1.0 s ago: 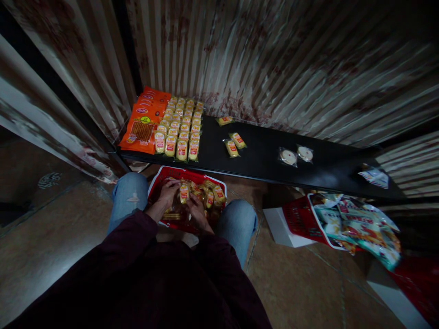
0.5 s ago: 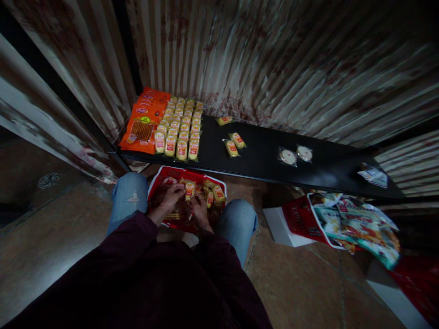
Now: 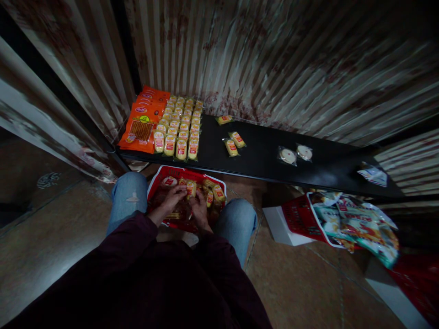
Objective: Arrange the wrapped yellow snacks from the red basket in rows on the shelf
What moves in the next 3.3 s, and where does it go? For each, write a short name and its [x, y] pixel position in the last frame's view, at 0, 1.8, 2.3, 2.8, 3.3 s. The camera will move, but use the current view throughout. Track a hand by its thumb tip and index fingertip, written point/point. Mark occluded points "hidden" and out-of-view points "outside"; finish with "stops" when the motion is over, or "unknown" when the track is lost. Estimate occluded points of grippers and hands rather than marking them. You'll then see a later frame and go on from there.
yellow wrapped snack cake with red label: [191, 190] [184, 194] [190, 190] [193, 188] [210, 181]
left hand: [188, 192]/[188, 188] [184, 189]/[187, 188] [188, 191]/[189, 189] [191, 193]/[189, 190] [203, 183]/[206, 184]

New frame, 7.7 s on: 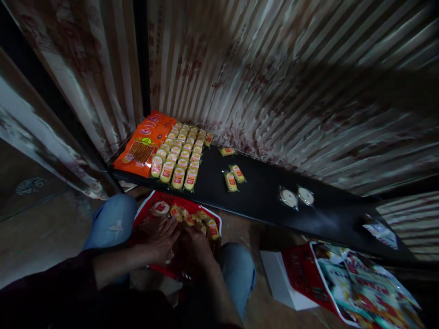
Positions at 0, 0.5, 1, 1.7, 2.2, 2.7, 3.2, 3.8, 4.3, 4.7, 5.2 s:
yellow wrapped snack cake with red label: hidden hidden hidden hidden hidden hidden hidden [171, 217] [174, 218] [178, 215] [183, 213]
left hand: [176, 253]/[181, 232] [160, 261]/[168, 233] [164, 257]/[171, 238] [183, 247]/[186, 231] [183, 240]/[186, 224] [179, 226]/[179, 217] [178, 225]/[178, 218] [167, 217]/[167, 209] [174, 216]/[173, 209] [179, 216]/[178, 207] [183, 214]/[181, 209]

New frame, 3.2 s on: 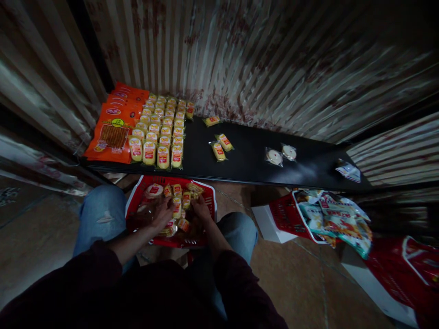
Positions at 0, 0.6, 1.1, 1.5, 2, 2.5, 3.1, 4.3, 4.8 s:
yellow wrapped snack cake with red label: hidden [165, 197] [168, 197] [172, 194] [176, 190] [175, 191] [178, 190] [176, 195] [181, 194]
left hand: [174, 203]/[173, 197] [161, 198]/[160, 191] [167, 195]/[166, 189] [172, 194]/[170, 186] [176, 191]/[173, 187] [174, 191]/[171, 189] [177, 195]/[176, 193] [175, 198]/[180, 195] [179, 194]/[183, 194]
right hand: [193, 200]/[197, 195] [170, 209]/[168, 199] [179, 198]/[177, 192] [185, 190]/[184, 187] [179, 191]/[179, 188] [179, 197]/[180, 189] [177, 199]/[180, 189] [181, 197]/[180, 194] [189, 196]/[187, 197]

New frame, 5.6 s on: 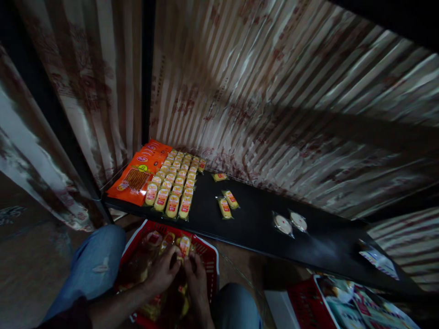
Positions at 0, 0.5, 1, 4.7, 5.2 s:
yellow wrapped snack cake with red label: [184, 248] [192, 253] [202, 228] hidden hidden
left hand: [178, 259]/[180, 258] [183, 262]/[187, 256] [191, 238]/[197, 228] unknown
right hand: [186, 256]/[184, 252] [192, 263]/[191, 256] [202, 239]/[201, 229] unknown

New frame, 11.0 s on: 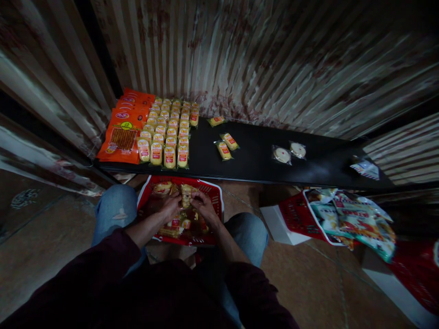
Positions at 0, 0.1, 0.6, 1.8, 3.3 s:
yellow wrapped snack cake with red label: [186, 196] [187, 195] [185, 198] [189, 195] [198, 197]
left hand: [185, 197]/[186, 192] [186, 197]/[187, 192] [184, 200]/[188, 194] [190, 199]/[188, 198] [196, 199]/[194, 194]
right hand: [191, 200]/[192, 197] [191, 199]/[191, 194] [190, 200]/[187, 196] [196, 199]/[194, 196] [201, 201]/[195, 195]

